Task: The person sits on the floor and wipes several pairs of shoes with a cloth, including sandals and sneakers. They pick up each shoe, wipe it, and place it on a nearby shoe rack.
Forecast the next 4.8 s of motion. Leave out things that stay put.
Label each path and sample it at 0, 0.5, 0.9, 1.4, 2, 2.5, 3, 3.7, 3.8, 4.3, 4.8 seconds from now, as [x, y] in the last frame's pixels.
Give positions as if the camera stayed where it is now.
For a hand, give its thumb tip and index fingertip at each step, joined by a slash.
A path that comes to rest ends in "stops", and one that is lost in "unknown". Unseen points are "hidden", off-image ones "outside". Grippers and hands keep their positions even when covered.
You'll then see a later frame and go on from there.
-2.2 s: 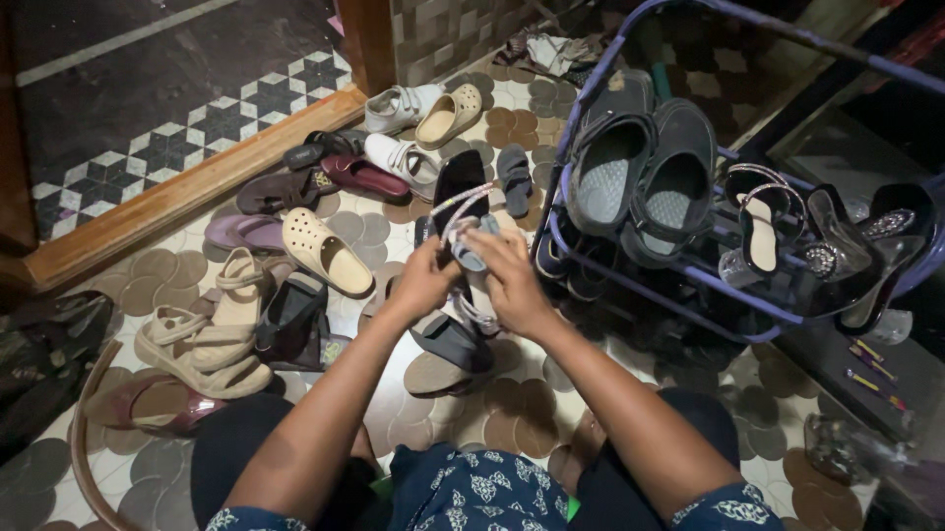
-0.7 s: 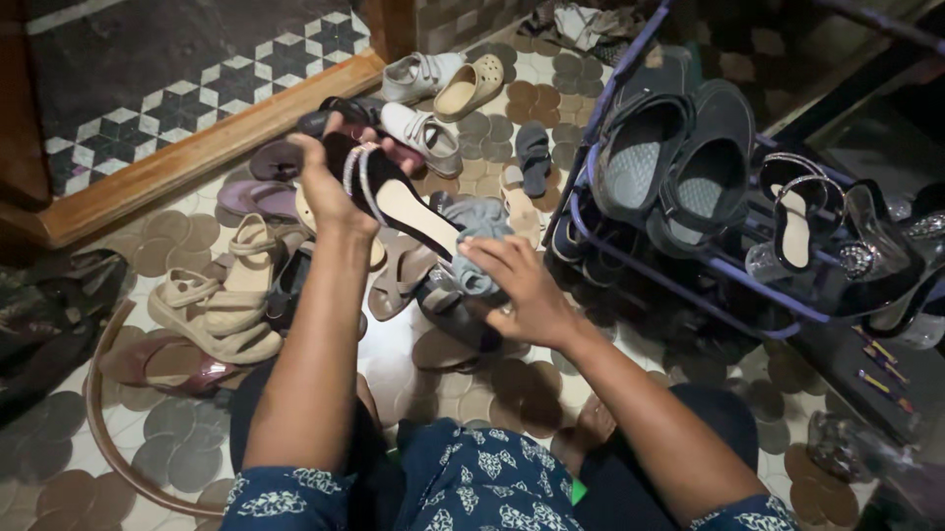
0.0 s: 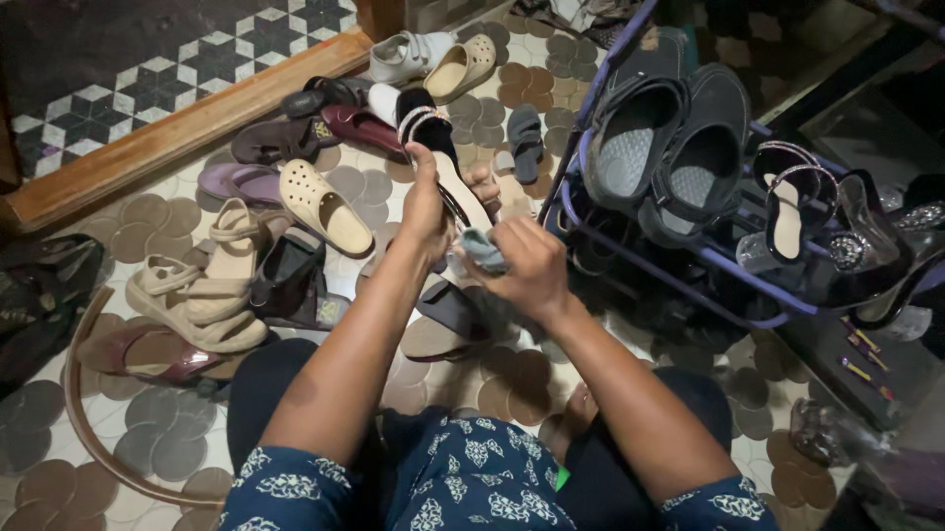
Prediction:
black sandal with rhinestone straps: [443, 162] [457, 155] [381, 136] [419, 150] [458, 158] [416, 141] [502, 191] [493, 189] [459, 187] [410, 147] [460, 153]
grey cloth: [478, 251] [489, 187] [502, 269] [483, 311] [483, 252] [475, 280] [512, 205] [491, 218] [489, 266] [493, 306] [491, 262]
left hand: [409, 147]/[467, 163] [447, 144]/[481, 152] [318, 119]/[390, 108] [354, 125]/[434, 128] [424, 151]/[499, 158] [350, 121]/[442, 132] [454, 161]/[526, 180] [451, 164]/[505, 188] [415, 145]/[476, 165] [352, 129]/[425, 122] [420, 146]/[479, 161]
right hand: [457, 250]/[489, 245] [491, 212]/[496, 180] [498, 295]/[468, 270] [495, 268]/[492, 235] [486, 263]/[489, 243] [496, 274]/[480, 262] [528, 213]/[527, 191] [513, 246]/[486, 225] [520, 249]/[490, 237] [496, 251]/[487, 224] [481, 244]/[490, 224]

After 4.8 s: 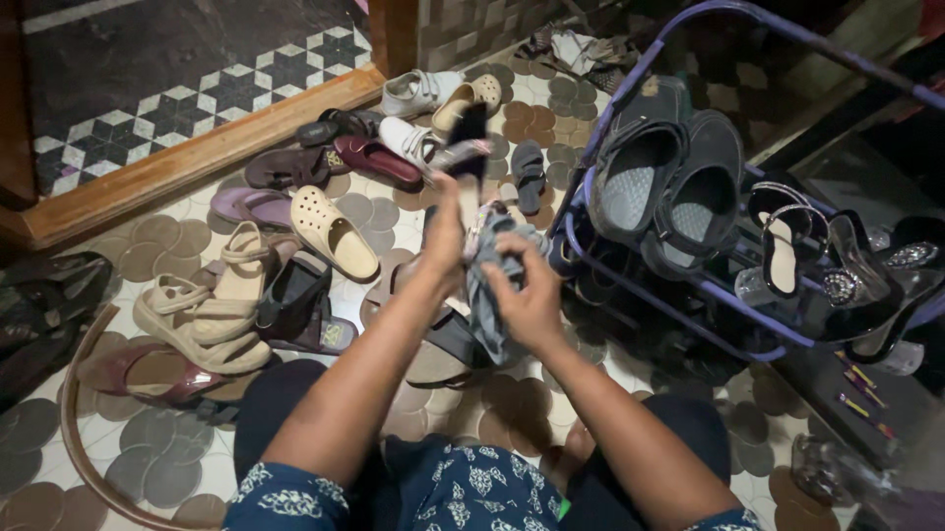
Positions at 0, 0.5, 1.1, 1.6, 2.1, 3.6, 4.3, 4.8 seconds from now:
black sandal with rhinestone straps: [468, 184] [483, 195] [495, 182] [618, 242] [853, 275] [565, 159] [509, 175] [523, 181]
black sandal with rhinestone straps: [781, 243] [781, 243] [781, 243] [781, 243] [781, 243] [398, 159] [386, 193] [411, 197]
grey cloth: [496, 288] [505, 298] [561, 381] [602, 376] [722, 384] [490, 275] [477, 287] [472, 296]
left hand: [431, 177]/[485, 192] [447, 199]/[499, 215] [438, 158]/[505, 166] [584, 196]/[635, 223] [724, 271]/[721, 247] [363, 208]/[380, 193] [377, 209]/[377, 196] [390, 203]/[402, 199]
right hand: [487, 270]/[496, 251] [498, 258]/[503, 231] [538, 310]/[530, 301] [603, 335]/[606, 329] [810, 350]/[810, 327] [554, 208]/[559, 188] [515, 206]/[517, 199] [515, 216]/[513, 226]

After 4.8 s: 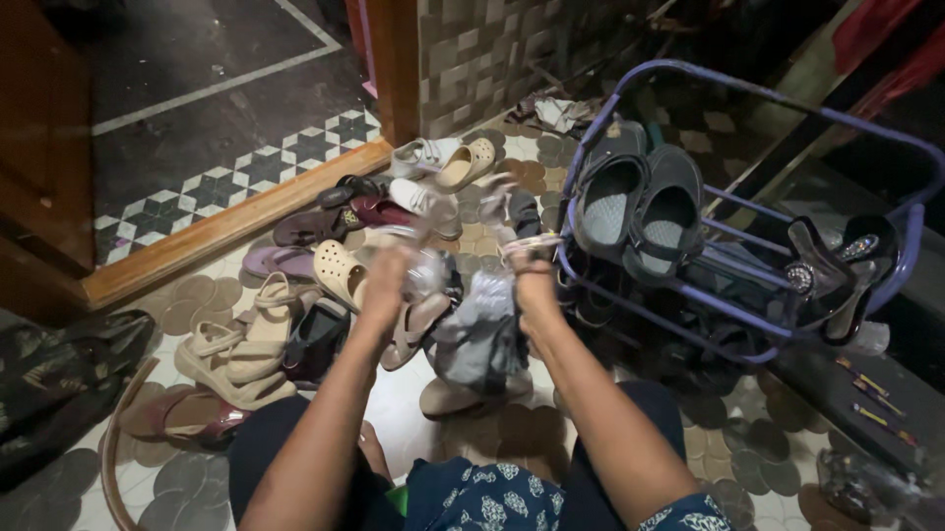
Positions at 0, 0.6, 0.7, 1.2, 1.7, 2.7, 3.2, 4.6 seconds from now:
black sandal with rhinestone straps: [517, 224] [652, 243] [702, 257] [742, 225] [709, 221] stops
black sandal with rhinestone straps: [421, 239] [540, 239] [577, 241] [636, 257] [621, 238] [741, 257] [779, 253] [737, 242]
grey cloth: [480, 332] [620, 343] [667, 354] [731, 344] [684, 332] [708, 427] [695, 358] [679, 340]
left hand: [403, 247]/[412, 245] [499, 268]/[504, 253] [531, 275]/[536, 260] [585, 295]/[584, 279] [580, 288]/[576, 266] [573, 243]/[605, 240] [626, 340]/[635, 326] [608, 371]/[613, 358]
right hand: [513, 255]/[512, 265] [647, 274]/[668, 240] [681, 286]/[714, 253] [700, 270]/[727, 243] [673, 274]/[715, 223] [768, 338]/[786, 329] [752, 287]/[765, 289] [707, 267]/[730, 259]

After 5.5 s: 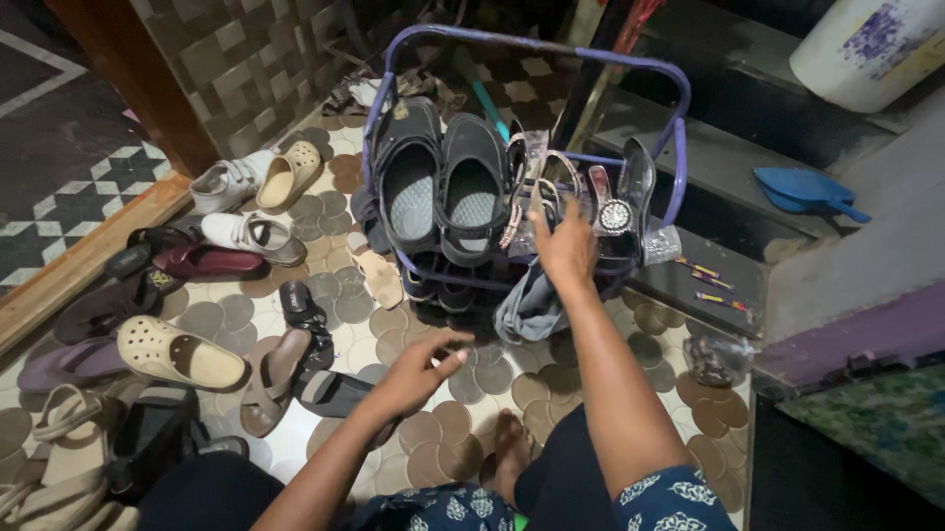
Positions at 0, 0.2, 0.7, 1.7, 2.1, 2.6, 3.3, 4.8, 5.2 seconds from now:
grey cloth: [529, 307] [526, 309] [491, 353] [521, 266] [528, 266] [530, 252] [527, 270] [578, 294] [587, 296]
clear-heeled sandal with round brooch: [611, 212] [611, 212] [611, 212] [612, 200] [614, 200] [625, 199] [628, 206] [611, 186] [617, 185]
clear-heeled sandal with round brooch: [639, 195] [639, 195] [641, 200] [669, 186] [674, 182] [687, 190] [673, 191] [694, 166] [707, 162]
left hand: [465, 357]/[472, 337] [508, 332]/[485, 273] [582, 325]/[560, 310] [588, 248]/[588, 244] [597, 255]/[601, 247] [602, 243]/[603, 239] [603, 252]/[587, 193] [583, 223]/[580, 182] [589, 216]/[589, 183]
right hand: [532, 215]/[564, 195] [510, 220]/[530, 205] [635, 249]/[658, 232] [631, 236]/[666, 212] [633, 235]/[666, 209] [641, 231]/[678, 211] [628, 249]/[675, 225] [624, 225]/[657, 210] [631, 218]/[669, 198]

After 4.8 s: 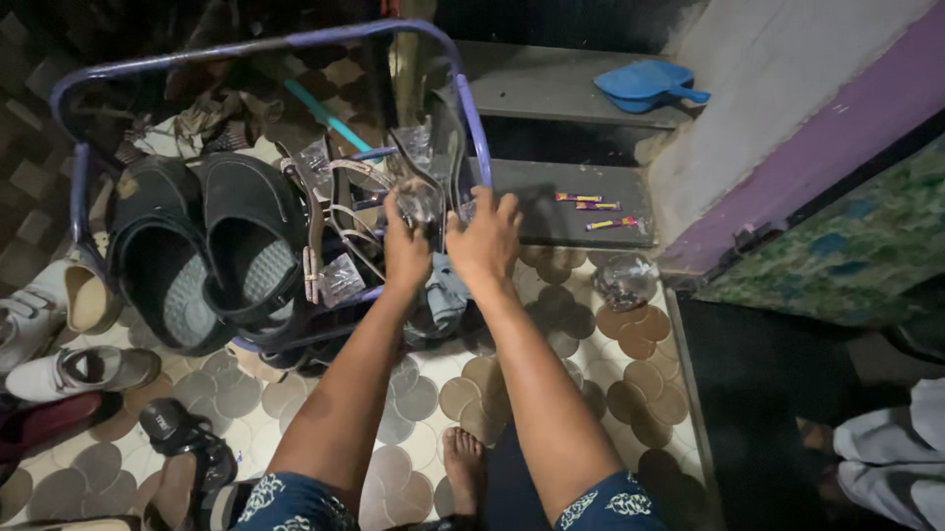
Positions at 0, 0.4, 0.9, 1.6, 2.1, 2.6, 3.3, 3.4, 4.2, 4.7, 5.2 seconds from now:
black sandal with rhinestone straps: [312, 221] [312, 221] [312, 221] [312, 221] [312, 221] [296, 230] [313, 212] [316, 214] [376, 191] [378, 197] [367, 200]
black sandal with rhinestone straps: [351, 224] [351, 224] [351, 224] [351, 224] [351, 224] [340, 230] [356, 211] [362, 209] [403, 184] [405, 185] [397, 193]
grey cloth: [443, 298] [449, 300] [448, 297] [463, 301] [436, 338] [245, 387] [287, 359] [292, 356] [400, 312] [413, 315] [407, 323]
clear-heeled sandal with round brooch: [416, 184] [418, 182] [420, 177] [405, 189] [343, 198] [339, 216] [341, 205] [347, 204] [402, 178] [409, 181] [408, 184]
clear-heeled sandal with round brooch: [455, 155] [455, 153] [452, 160] [441, 170] [390, 199] stops
left hand: [419, 224]/[396, 184] [419, 217]/[401, 184] [425, 215]/[403, 186] [434, 232]/[375, 210] [422, 268]/[384, 225] [313, 294]/[290, 282] [352, 265]/[335, 265] [352, 266]/[331, 265] [370, 241]/[363, 231] [391, 252]/[355, 251] [390, 261]/[366, 248]
right hand: [450, 217]/[476, 189] [452, 209]/[478, 175] [455, 227]/[484, 187] [454, 239]/[481, 202] [426, 212]/[402, 183] [342, 270]/[364, 220] [361, 255]/[366, 238] [368, 247]/[373, 232] [397, 238]/[411, 221] [394, 236]/[415, 222] [395, 225]/[418, 231]

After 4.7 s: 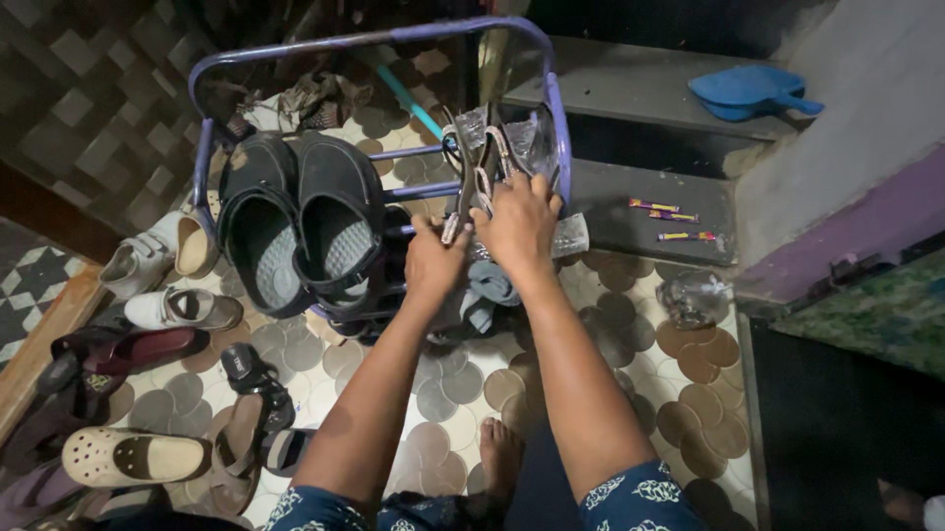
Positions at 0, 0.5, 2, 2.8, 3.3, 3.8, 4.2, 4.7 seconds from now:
black sandal with rhinestone straps: [493, 165] [485, 172] [491, 196] [491, 196] [491, 196] [491, 196] [477, 182] [491, 165]
clear-heeled sandal with round brooch: [520, 150] [518, 154] [506, 173] [506, 173] [506, 173] [506, 173] [474, 161] [485, 163]
clear-heeled sandal with round brooch: [549, 165] [549, 165] [540, 163] [537, 155] [540, 151] [541, 141] [537, 156] [537, 156]
left hand: [467, 231]/[433, 226] [466, 239]/[444, 224] [477, 234]/[451, 194] [477, 231]/[450, 193] [476, 229]/[450, 188] [476, 226]/[455, 188] [472, 228]/[441, 214] [481, 219]/[470, 207]
right hand: [474, 215]/[496, 203] [476, 205]/[498, 212] [539, 231]/[548, 190] [512, 189]/[551, 179] [530, 188]/[551, 183] [522, 181]/[544, 184] [493, 185]/[508, 170] [489, 188]/[496, 183]

